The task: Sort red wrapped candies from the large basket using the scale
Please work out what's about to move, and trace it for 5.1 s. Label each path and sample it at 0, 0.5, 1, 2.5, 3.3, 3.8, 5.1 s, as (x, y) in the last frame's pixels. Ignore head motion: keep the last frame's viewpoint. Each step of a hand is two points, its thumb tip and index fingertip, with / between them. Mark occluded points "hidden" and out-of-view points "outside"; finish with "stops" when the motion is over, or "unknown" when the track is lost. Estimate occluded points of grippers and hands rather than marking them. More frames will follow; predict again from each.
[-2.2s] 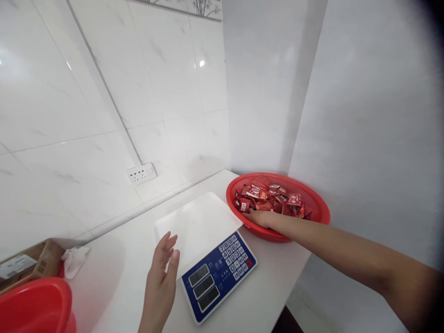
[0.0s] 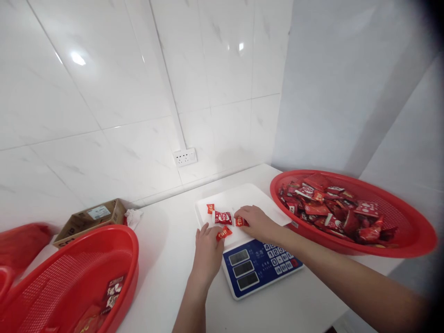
orange-red candy packet: (223, 234) (225, 232) (235, 236) (265, 241) (257, 245) (243, 251) hidden
orange-red candy packet: (210, 208) (210, 208) (210, 208) (226, 211) (248, 237) (239, 241) hidden
small orange-red candy: (239, 221) (243, 215) (245, 241) (277, 248) (264, 250) (261, 240) (257, 215)
left hand: (220, 239)/(227, 233) (223, 237)/(226, 227) (239, 239)/(235, 232) (224, 211)/(223, 206) (264, 247)/(252, 229) (247, 244)/(245, 239) (246, 235)/(245, 216)
right hand: (243, 225)/(234, 221) (247, 219)/(235, 216) (239, 230)/(245, 242) (269, 232)/(271, 245) (257, 239)/(261, 247) (263, 236)/(252, 230) (261, 219)/(252, 212)

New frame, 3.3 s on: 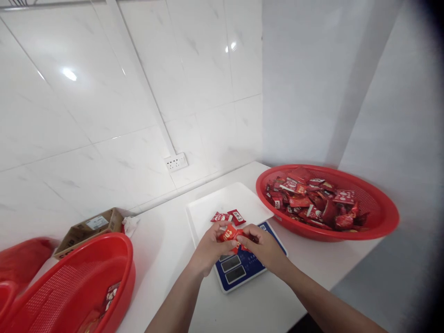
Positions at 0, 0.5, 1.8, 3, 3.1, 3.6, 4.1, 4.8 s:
orange-red candy packet: (238, 240) (226, 247) hidden (222, 235) stops
small orange-red candy: (244, 244) (241, 236) (240, 213) (237, 208) (237, 207) (236, 204) (234, 206) hidden
dark red candy with white label: (237, 216) (237, 216) (236, 218) (236, 217) (235, 217) (235, 209) (235, 222) (232, 227)
left hand: (241, 242)/(233, 226) (228, 241)/(228, 236) (231, 232)/(230, 215) (227, 223)/(224, 209) (227, 224)/(224, 210) (233, 229)/(233, 216) (235, 225)/(233, 211) (238, 224)/(237, 224)
right hand: (238, 235)/(243, 242) (241, 232)/(234, 227) (243, 216)/(236, 210) (238, 223)/(233, 211) (236, 223)/(230, 215) (243, 212)/(233, 207) (242, 212)/(231, 211) (239, 221)/(239, 229)

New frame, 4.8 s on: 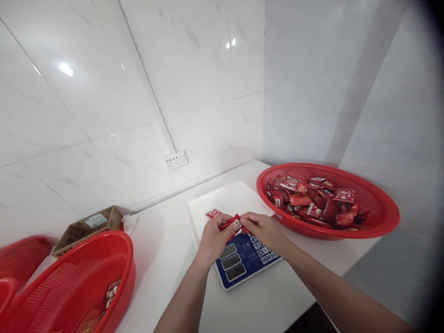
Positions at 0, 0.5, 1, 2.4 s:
dark red candy with white label: (233, 226) (230, 223) (235, 229) (225, 219)
left hand: (239, 223)/(238, 223) (225, 216)/(226, 213) (224, 219)/(224, 233) (216, 258)/(220, 254)
right hand: (240, 220)/(240, 227) (237, 225)/(237, 231) (242, 223)/(243, 232) (232, 211)/(237, 218)

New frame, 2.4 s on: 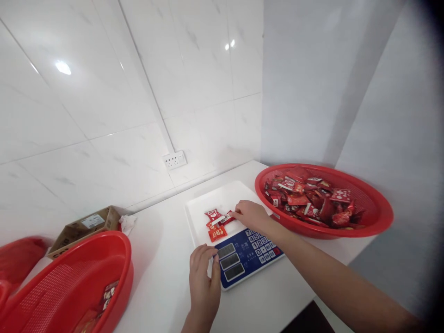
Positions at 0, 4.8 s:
right hand: (231, 211)/(236, 218) (299, 207)/(294, 197)

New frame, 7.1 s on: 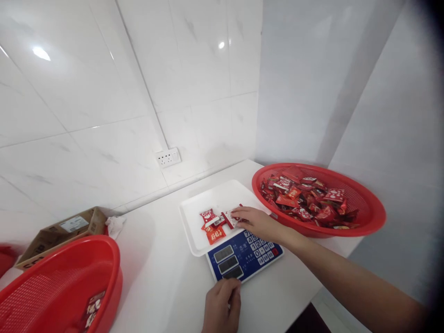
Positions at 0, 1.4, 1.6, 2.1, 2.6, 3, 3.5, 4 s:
red candy packet with white print: (207, 216) (207, 216) (207, 216) (207, 216) (207, 216) (218, 200) (217, 202) (216, 203)
left hand: (234, 288)/(242, 286) (241, 292)/(248, 290) (230, 273)/(236, 266) (224, 227)/(224, 219) (234, 224)/(229, 208) (220, 198)/(219, 194) (234, 216)/(231, 201) (157, 217)/(147, 204)
right hand: (237, 222)/(228, 216) (282, 243)/(277, 236) (282, 242)/(276, 237) stops

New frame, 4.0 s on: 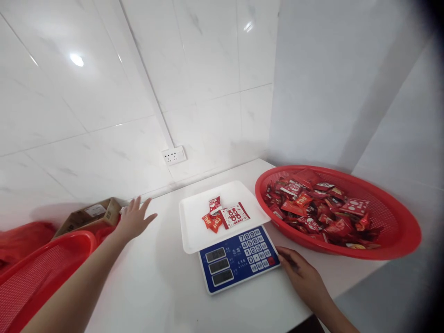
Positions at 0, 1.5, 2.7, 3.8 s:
red candy packet with white print: (215, 204) (215, 204) (222, 199) (122, 252)
large white and red packet: (234, 215) (234, 215) (225, 199) (156, 247)
smaller red plastic basket: (42, 282) hidden (117, 251) (117, 251)

